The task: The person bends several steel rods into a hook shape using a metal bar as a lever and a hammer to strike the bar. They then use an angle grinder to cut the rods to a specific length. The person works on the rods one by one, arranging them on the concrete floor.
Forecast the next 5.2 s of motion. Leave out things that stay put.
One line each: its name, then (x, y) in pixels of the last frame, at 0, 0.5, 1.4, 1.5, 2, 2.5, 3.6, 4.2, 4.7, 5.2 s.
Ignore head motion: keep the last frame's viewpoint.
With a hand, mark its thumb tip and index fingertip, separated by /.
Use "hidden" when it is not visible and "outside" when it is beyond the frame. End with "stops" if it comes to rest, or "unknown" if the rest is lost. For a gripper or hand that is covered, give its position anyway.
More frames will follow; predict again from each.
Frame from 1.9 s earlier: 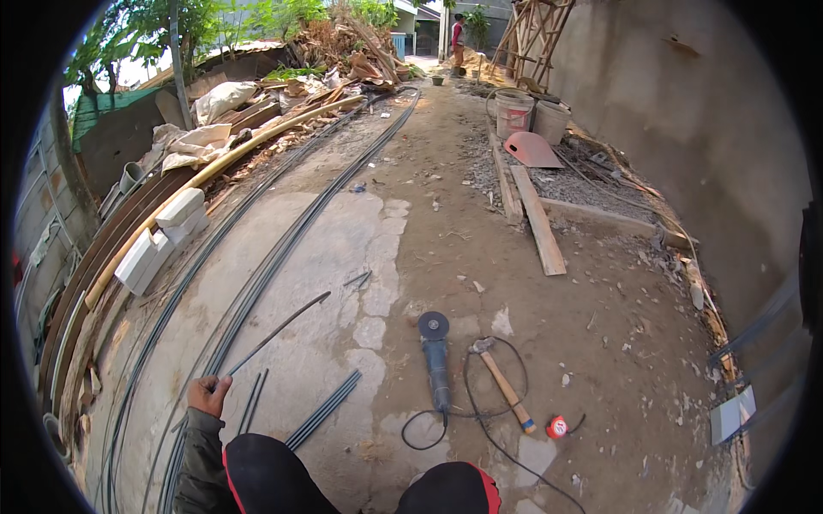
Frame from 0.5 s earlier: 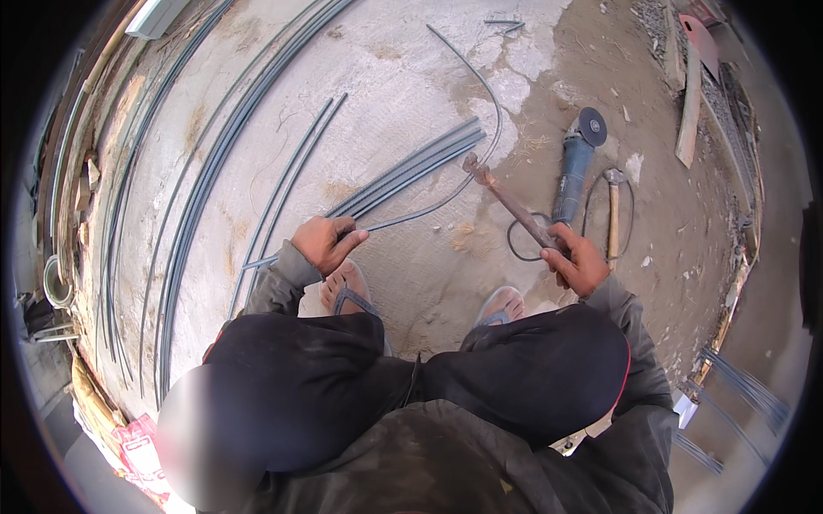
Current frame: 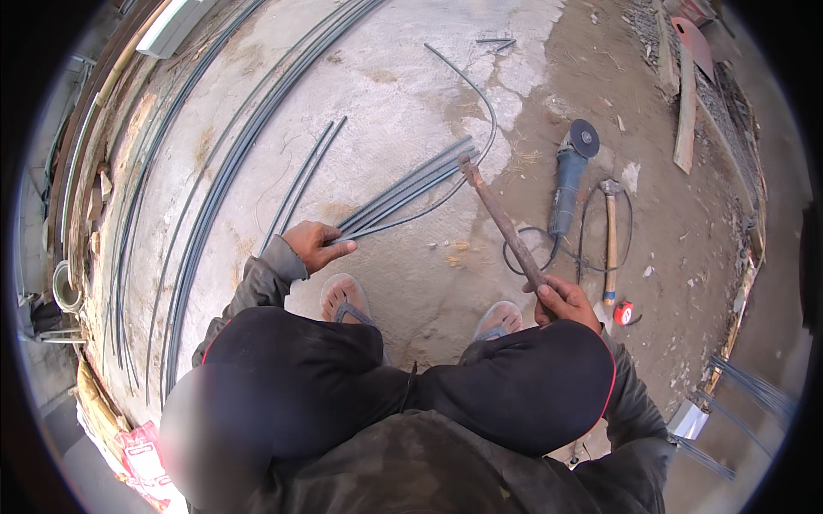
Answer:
bent steel rod: (422, 213) (388, 170) (386, 215) (388, 219) (380, 215) (365, 243) (356, 185) (359, 203) (357, 194) (349, 202)
rusty metal bending bar: (514, 242) (531, 224) (459, 257) (455, 258) (469, 263) (506, 226) (450, 219) (424, 253) (401, 248) (391, 267)
left hand: (354, 242)/(333, 252) (299, 213)/(279, 232) (307, 253)/(293, 267) (312, 265)/(297, 277) (315, 277)/(297, 298) (284, 287)/(267, 291) (310, 233)/(300, 255) (308, 250)/(300, 272) (308, 245)/(302, 270) (315, 256)/(311, 281)
right hand: (542, 287)/(527, 289) (558, 261)/(536, 257) (485, 318)/(474, 333) (478, 319)/(471, 336) (494, 312)/(481, 330) (536, 271)/(514, 294) (482, 242)/(478, 269) (457, 303)/(446, 312) (427, 305)/(417, 317) (402, 310)/(402, 321)

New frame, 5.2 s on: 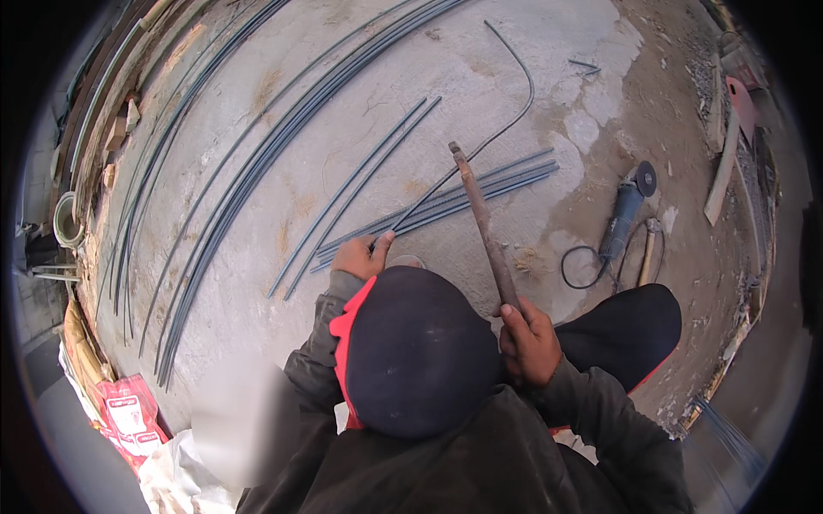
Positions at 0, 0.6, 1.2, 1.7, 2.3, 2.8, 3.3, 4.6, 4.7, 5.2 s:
bent steel rod: (438, 185) (420, 205) (368, 159) (394, 192) (382, 216) (388, 212) (389, 209) (391, 160) (380, 156) (370, 174)
rusty metal bending bar: (498, 263) (576, 251) (571, 231) (563, 234) (544, 242) (517, 258) (535, 256) (505, 204) (498, 202) (519, 241)
left hand: (394, 233)/(377, 257) (395, 234)/(383, 216) (341, 202)/(323, 218) (369, 222)/(360, 242) (347, 234)/(328, 240) (346, 224)/(327, 233) (337, 226)/(315, 237) (349, 198)/(327, 230) (343, 199)/(322, 234) (352, 194)/(321, 218)
right hand: (506, 308)/(495, 316) (589, 297)/(564, 308) (589, 296)/(566, 304) (591, 267)/(574, 289) (576, 263)/(560, 293) (548, 294)/(529, 312) (574, 302)/(553, 318) (524, 281)/(519, 290) (515, 271)/(510, 279) (559, 297)/(547, 310)

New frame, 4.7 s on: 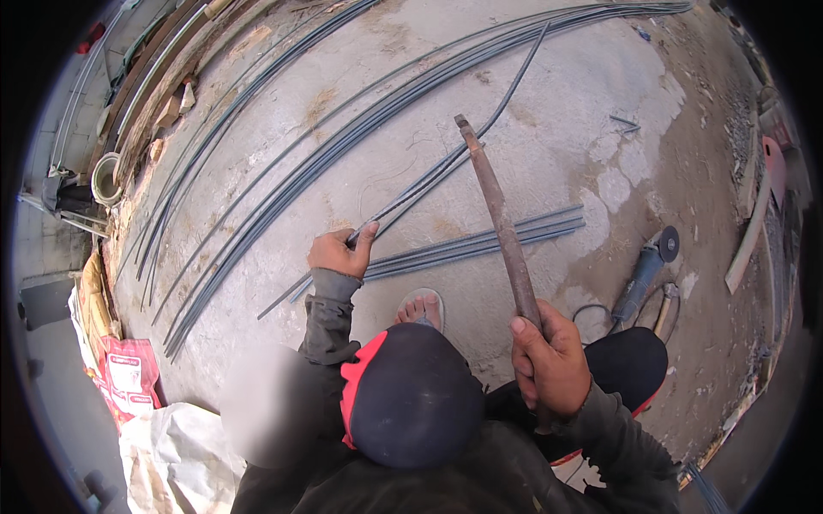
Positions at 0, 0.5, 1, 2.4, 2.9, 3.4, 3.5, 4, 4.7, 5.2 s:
bent steel rod: (418, 191) (406, 207) (418, 215) (415, 256) (423, 265) (436, 255) (449, 248) (404, 250) (405, 270) (412, 267)
rusty metal bending bar: (514, 257) (528, 296) (539, 288) (503, 297) (508, 292) (514, 299) (522, 297) (560, 285) (535, 307) (529, 306)
left hand: (378, 226)/(353, 253) (386, 223)/(354, 238) (401, 229)/(367, 241) (365, 284)/(336, 304) (386, 291)/(365, 318) (421, 277)/(401, 282) (433, 262)/(414, 271) (383, 261)/(361, 266) (372, 285)/(354, 307) (369, 285)/(350, 295)
right hand: (517, 323)/(513, 329) (555, 353)/(542, 363) (564, 332)/(540, 347) (524, 341)/(513, 356) (518, 330)/(517, 346) (512, 328)/(514, 339) (522, 327)/(521, 339) (577, 305)/(566, 326) (553, 342)/(543, 355) (552, 344)/(538, 359)

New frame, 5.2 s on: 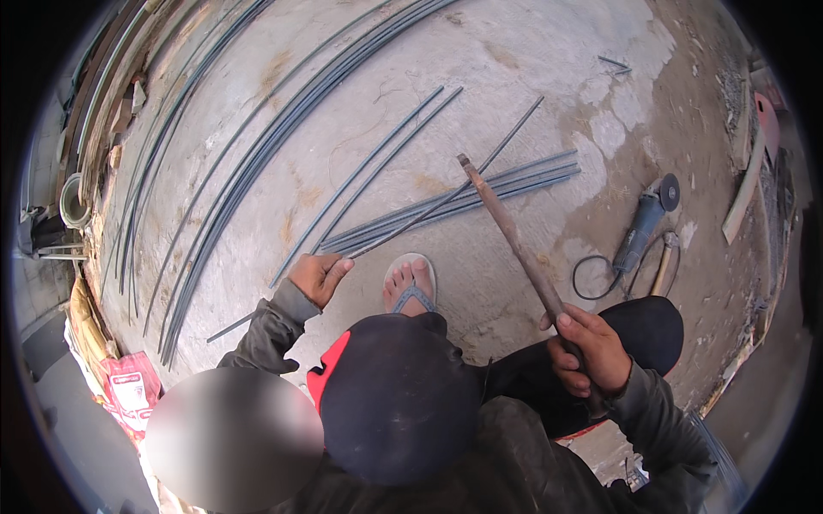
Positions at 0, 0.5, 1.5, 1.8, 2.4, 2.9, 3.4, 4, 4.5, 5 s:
bent steel rod: (396, 233) (398, 207) (394, 232) (394, 214) (398, 218) (427, 118) (436, 150) (396, 128) (386, 145) (380, 146)
rusty metal bending bar: (535, 271) (526, 241) (527, 243) (522, 233) (488, 228) (613, 112) (651, 135) (548, 202) (551, 191) (549, 200)
left hand: (351, 260)/(333, 272) (342, 263)/(322, 290) (350, 269)/(330, 289) (346, 258)/(326, 277) (373, 263)/(361, 291) (424, 175)/(394, 158) (398, 207)/(381, 201) (355, 191)/(364, 218) (343, 202)/(341, 204) (346, 180)/(339, 181)
right hand: (563, 314)/(549, 330) (565, 300)/(552, 317) (574, 302)/(563, 324) (563, 293)/(553, 315) (510, 265)/(510, 285) (637, 188)/(644, 173) (655, 226)/(652, 224) (570, 262)/(566, 271) (566, 257)/(562, 260) (568, 255)/(559, 263)

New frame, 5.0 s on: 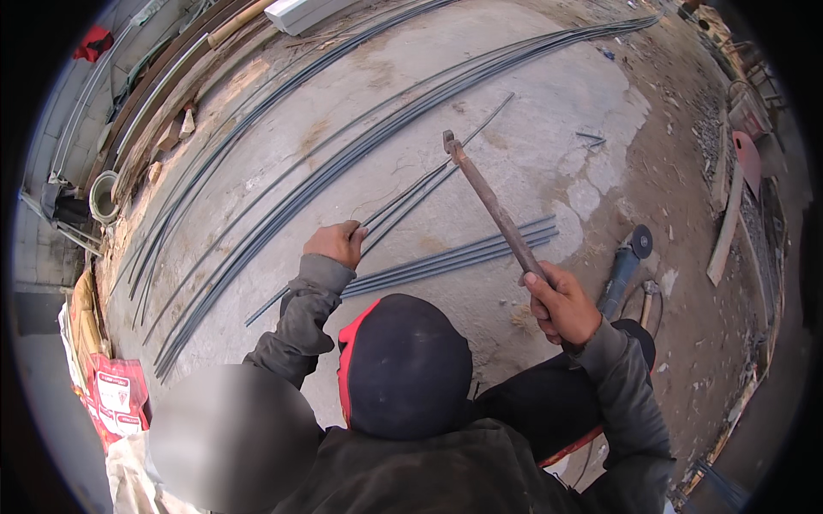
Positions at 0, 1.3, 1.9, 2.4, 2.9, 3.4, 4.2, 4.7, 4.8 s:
bent steel rod: (392, 206) (413, 244) (415, 244) (418, 253) (413, 266) (424, 254) (449, 228) (424, 206) (425, 205)
rusty metal bending bar: (512, 236) (500, 298) (503, 291) (501, 299) (495, 301) (490, 290) (583, 249) (538, 256) (525, 261)
left hand: (364, 228)/(358, 230) (373, 263)/(363, 263) (356, 276)/(338, 283) (358, 288)/(340, 305) (353, 301)/(336, 320) (369, 300)/(355, 327) (398, 274)/(387, 278) (380, 238)/(365, 248) (377, 239)/(361, 248)
right hand: (528, 275)/(525, 287) (508, 319)/(502, 332) (511, 316)/(506, 329) (509, 323)/(496, 330) (507, 328)/(495, 335) (498, 321)/(493, 325) (578, 298)/(567, 281) (544, 300)/(540, 310) (534, 302)/(531, 312)

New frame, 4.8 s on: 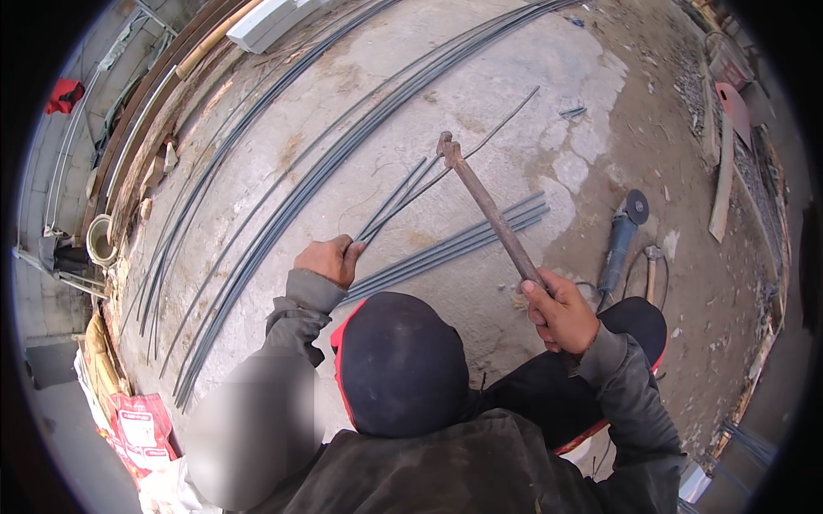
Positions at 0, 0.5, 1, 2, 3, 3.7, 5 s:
bent steel rod: (405, 202) (405, 223) (422, 246) (439, 172) (463, 207) (444, 190) (453, 184)
rusty metal bending bar: (512, 244) (503, 267) (505, 286) (520, 247) (659, 237) (602, 219) (565, 264)
left hand: (362, 243)/(349, 254) (363, 266)/(357, 282) (371, 287)/(364, 309) (370, 252)/(360, 290) (410, 256)/(396, 244) (384, 249)/(380, 263) (351, 271)/(337, 288)
right hand: (526, 285)/(526, 295) (523, 302)/(508, 306) (518, 315)/(509, 324) (541, 318)/(529, 317) (653, 269)/(633, 255) (595, 272)/(580, 274) (584, 332)/(569, 328)

